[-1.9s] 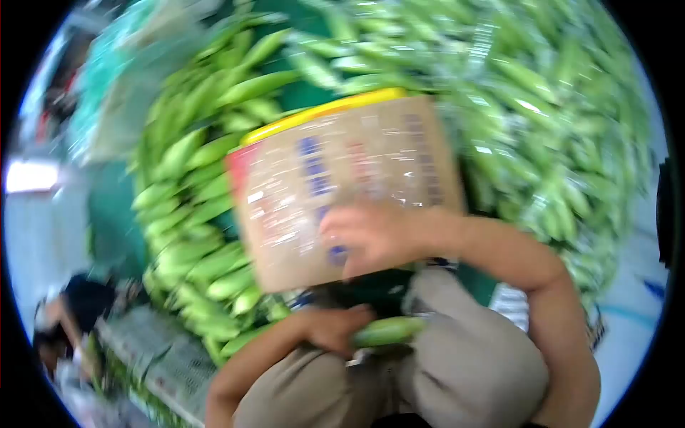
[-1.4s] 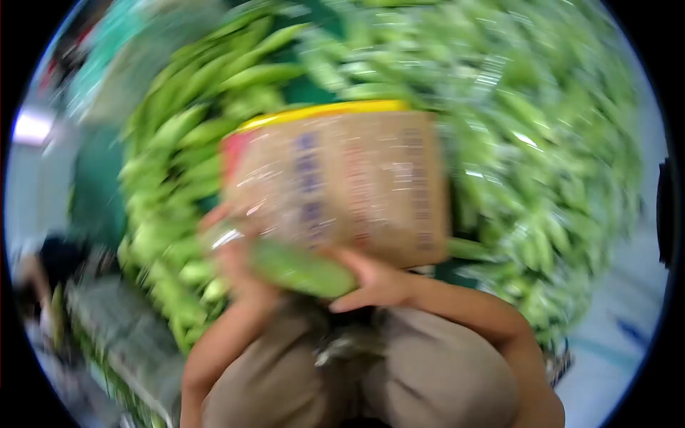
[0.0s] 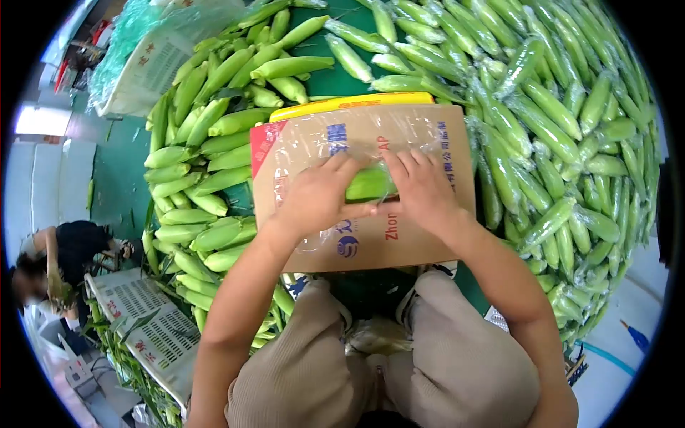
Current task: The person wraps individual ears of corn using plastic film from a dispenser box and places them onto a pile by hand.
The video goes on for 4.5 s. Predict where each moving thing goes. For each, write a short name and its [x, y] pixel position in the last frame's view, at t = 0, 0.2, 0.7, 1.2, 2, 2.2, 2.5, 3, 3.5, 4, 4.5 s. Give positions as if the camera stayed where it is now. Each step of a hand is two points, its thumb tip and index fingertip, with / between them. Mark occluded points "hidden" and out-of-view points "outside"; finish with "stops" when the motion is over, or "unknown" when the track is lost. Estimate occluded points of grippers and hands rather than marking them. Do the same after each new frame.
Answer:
ear of green corn: [364, 184] [345, 176] [350, 222] [360, 133] [366, 324] [339, 295] [303, 240] hidden hidden hidden hidden
ear of green corn: hidden hidden hidden hidden [220, 199] [220, 199] [218, 201] [216, 203] [205, 166] [353, 180] [337, 199]
clear plastic film: [348, 139] [334, 201] [352, 165] [362, 121] [349, 175] [349, 175] [349, 175] [349, 175] [349, 175] [344, 138] [340, 159]
left hand: [369, 214]/[355, 163] [315, 231]/[296, 198] [339, 241]/[330, 210] [346, 160]/[357, 119] [342, 346]/[365, 312] [317, 310]/[328, 271] [267, 216]/[259, 175] [216, 187]/[195, 182] [215, 183]/[211, 159] [338, 199]/[347, 157] [268, 213]/[267, 206]
right hand: [389, 202]/[385, 161] [386, 196]/[386, 158] [378, 244]/[379, 197] [360, 160]/[358, 117] [377, 286]/[351, 239] [377, 322]/[368, 288] [334, 294]/[317, 269] [614, 121]/[608, 112] [438, 223]/[423, 196] [375, 191]/[372, 161] [380, 222]/[362, 181]

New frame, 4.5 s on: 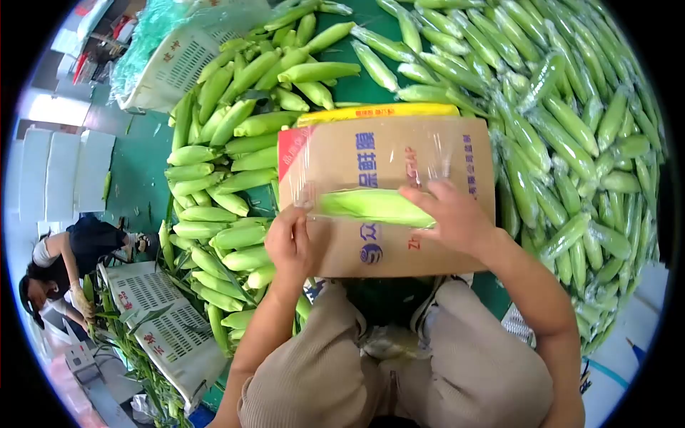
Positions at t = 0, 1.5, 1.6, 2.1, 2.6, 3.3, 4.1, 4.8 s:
ear of green corn: [380, 207] [384, 342] [382, 328] [369, 262] hidden hidden hidden hidden
ear of green corn: hidden hidden hidden hidden [238, 236] [398, 173] [367, 190] [354, 142]
clear plastic film: [375, 166] [379, 174] [379, 174] [379, 174] [379, 174] [394, 149] [373, 157] [363, 133]
left hand: [308, 216]/[308, 209] [356, 351]/[377, 331] [358, 344]/[382, 314] [350, 252]/[349, 192] [247, 200]/[233, 210] [386, 190]/[404, 149] [295, 201]/[297, 190] [368, 159]/[377, 128]
right hand: [418, 232]/[405, 190] [391, 302]/[369, 244] [401, 343]/[380, 296] [397, 292]/[367, 247] [624, 148]/[615, 132] [474, 204]/[468, 192] [410, 215]/[394, 172] [386, 167]/[385, 130]

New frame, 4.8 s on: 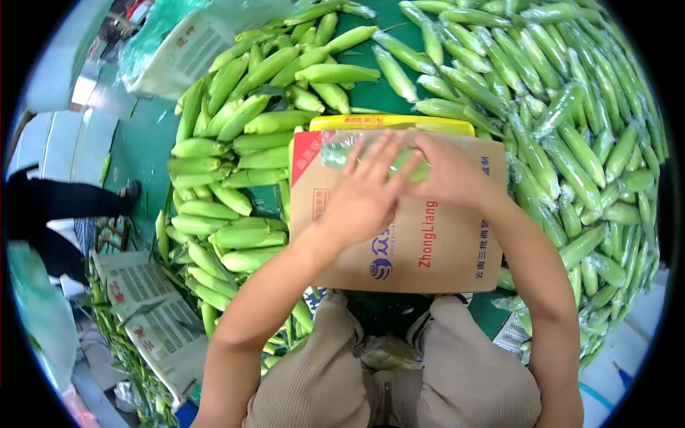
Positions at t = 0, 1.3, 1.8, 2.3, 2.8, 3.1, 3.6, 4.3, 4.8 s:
ear of green corn: [380, 159] [402, 335] hidden outside outside outside outside hidden hidden
left hand: [393, 180]/[408, 149] [372, 344]/[373, 323] unknown
right hand: [409, 189]/[412, 149] [422, 353]/[418, 305] unknown

